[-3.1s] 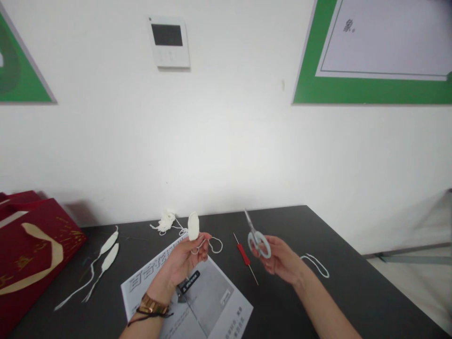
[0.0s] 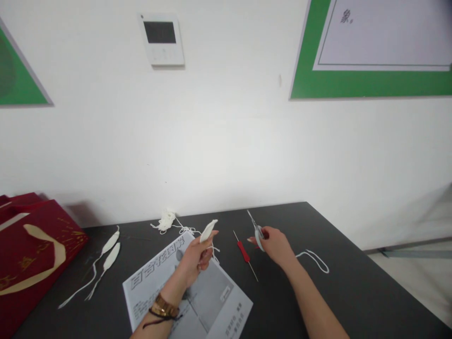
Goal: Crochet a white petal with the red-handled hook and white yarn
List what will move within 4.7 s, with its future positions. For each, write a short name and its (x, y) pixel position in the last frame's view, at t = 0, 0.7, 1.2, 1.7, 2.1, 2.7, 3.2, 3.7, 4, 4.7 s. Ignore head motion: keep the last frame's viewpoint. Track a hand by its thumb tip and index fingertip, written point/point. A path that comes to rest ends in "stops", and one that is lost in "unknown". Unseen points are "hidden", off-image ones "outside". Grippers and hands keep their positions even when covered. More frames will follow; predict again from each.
white crocheted petal: (208, 231) (197, 222) (198, 224) (191, 234) (208, 239) (206, 270) (207, 267) (209, 268) (209, 262) (211, 258)
grey-handled scissors: (257, 232) (282, 223) stops
left hand: (213, 236)/(218, 233) (204, 231)/(213, 232) (203, 231)/(218, 226) (205, 233)/(209, 222) (208, 248)/(221, 243) (224, 246)/(223, 251) (223, 245)/(222, 240) (222, 246)/(220, 244) (220, 242)/(221, 240) (217, 243)/(219, 235)
right hand: (253, 235)/(259, 238) (280, 226)/(289, 225) (285, 227)/(289, 227) (210, 266)/(209, 239) (228, 236)/(226, 234) (222, 257)/(222, 238) (230, 244)/(230, 233) (227, 244)/(229, 248) (230, 242)/(230, 245) (227, 252)/(227, 243)

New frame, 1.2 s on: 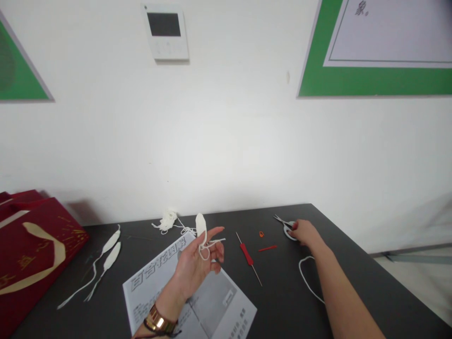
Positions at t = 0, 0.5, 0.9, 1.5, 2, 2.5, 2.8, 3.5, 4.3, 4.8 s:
white crocheted petal: (201, 226) (193, 235) (211, 242) (209, 274) (209, 271) (212, 272) (212, 266) (214, 261) stops
left hand: (206, 233)/(221, 228) (208, 236)/(211, 224) (211, 251)/(224, 246) (227, 249)/(226, 255) (226, 248)/(225, 243) (226, 249)/(223, 247) (224, 245)/(224, 242) (220, 246)/(222, 237) (223, 247)/(225, 242) (224, 248)/(226, 239)
right hand: (290, 230)/(293, 230) (213, 270)/(212, 241) (232, 239)/(229, 236) (225, 261)/(225, 241) (234, 247)/(234, 235) (230, 248)/(232, 252) (234, 245)/(234, 249) (231, 256)/(230, 246) (250, 233)/(252, 240) (251, 233)/(253, 247)

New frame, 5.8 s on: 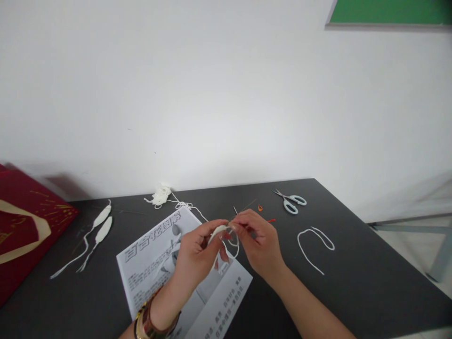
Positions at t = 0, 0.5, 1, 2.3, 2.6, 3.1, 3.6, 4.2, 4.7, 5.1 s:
white crocheted petal: (218, 234) (205, 242) (203, 246) (202, 247) (204, 248) (206, 253) (217, 261) (215, 262) (215, 254) (214, 252)
red-handled crochet hook: hidden (243, 226) (279, 212) (242, 256) (241, 251) (250, 247) (251, 219) (253, 218) (243, 223) (247, 232)
left hand: (227, 232)/(228, 224) (216, 220)/(212, 216) (216, 222)/(213, 217) (215, 223)/(215, 214) (215, 223)/(215, 215) (220, 226)/(222, 219) (228, 230)/(229, 231) (229, 230)/(229, 228) (225, 227)/(221, 224) (216, 224)/(211, 222)
right hand: (233, 224)/(230, 230) (245, 227)/(253, 223) (263, 206)/(264, 207) (235, 250)/(219, 238) (235, 244)/(223, 229) (241, 236)/(231, 225) (238, 220)/(235, 216) (245, 217)/(242, 212) (242, 214)/(236, 220) (243, 227)/(238, 233)

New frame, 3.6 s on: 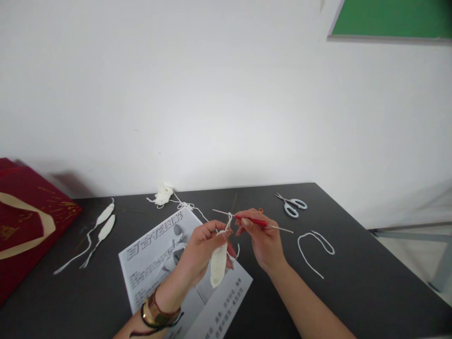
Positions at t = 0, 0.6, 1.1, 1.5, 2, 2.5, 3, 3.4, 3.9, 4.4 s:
white crocheted petal: (219, 261) (217, 262) (217, 254) (216, 252) (212, 233) (214, 236) (215, 237) (215, 237) (215, 237) (217, 264)
red-handled crochet hook: (253, 220) (255, 219) (244, 224) (249, 232) (280, 230) (271, 229) (277, 233) (275, 236) (267, 232) (246, 230)
left hand: (230, 230)/(231, 232) (231, 231)/(231, 228) (227, 227)/(223, 224) (218, 224)/(213, 223) (221, 229)/(215, 224) (221, 232)/(216, 225) (218, 234)/(217, 225) (218, 233)/(217, 226) (219, 232)/(217, 225) (232, 235)/(232, 235)
right hand: (240, 221)/(237, 217) (247, 218)/(244, 213) (244, 215)/(238, 221) (245, 227)/(240, 233) (278, 214)/(268, 226) (267, 224)/(256, 228) (275, 224)/(263, 230) (273, 226)/(262, 235) (260, 223)/(252, 235) (244, 214)/(242, 230)

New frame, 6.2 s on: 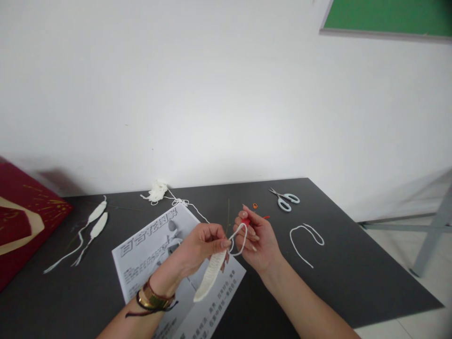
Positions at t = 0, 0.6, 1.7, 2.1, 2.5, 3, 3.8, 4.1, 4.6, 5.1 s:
white crocheted petal: (210, 275) (212, 276) (180, 307) outside outside outside (203, 328) (210, 313) (208, 307) (209, 314)
red-handled crochet hook: (246, 219) (248, 221) (247, 265) (243, 296) (239, 287) (241, 288) (252, 322) (237, 312) (234, 284) (230, 283)
left hand: (232, 241)/(224, 248) (232, 242)/(225, 249) (183, 309)/(218, 273) (188, 307)/(221, 319) (226, 323)/(238, 292) outside/(225, 308) (225, 324)/(215, 293) (229, 321)/(219, 288) (206, 270)/(205, 268) (198, 266)/(196, 276)
right hand: (243, 206)/(247, 217) (246, 206)/(252, 217) (238, 261)/(235, 247) (232, 286)/(223, 276) (229, 282)/(216, 272) (231, 283)/(219, 276) (228, 336)/(226, 314) (217, 306)/(213, 301) (225, 281)/(221, 288) (225, 280)/(222, 286)

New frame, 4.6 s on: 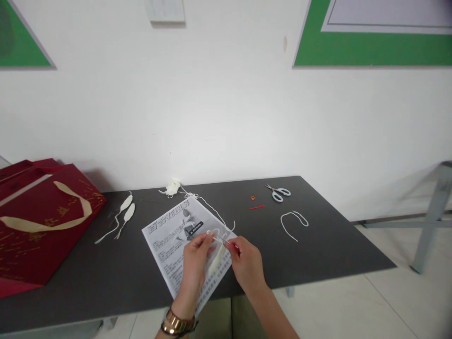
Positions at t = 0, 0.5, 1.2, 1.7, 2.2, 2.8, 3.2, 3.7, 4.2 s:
white crocheted petal: (217, 259) (218, 265) (217, 254) (212, 249) (219, 258) (203, 251) (199, 261) (210, 250) (216, 255)
red-handled crochet hook: (235, 246) (233, 247) (235, 249) (237, 252) (239, 255) (254, 265) (265, 258) (248, 253) (240, 252)
left hand: (215, 235)/(214, 235) (209, 233)/(208, 239) (220, 249)/(218, 253) (216, 247)/(213, 251) (221, 251)/(217, 253) (206, 241)/(203, 244) (201, 240)/(197, 243) (213, 247)/(210, 250) (224, 253)/(220, 255)
right hand: (229, 243)/(226, 249) (229, 245)/(227, 249) (227, 245)/(225, 251) (230, 250)/(228, 257) (224, 253)/(222, 253) (240, 258)/(238, 267) (251, 253)/(250, 263) (235, 254)/(233, 240) (221, 251)/(220, 250)

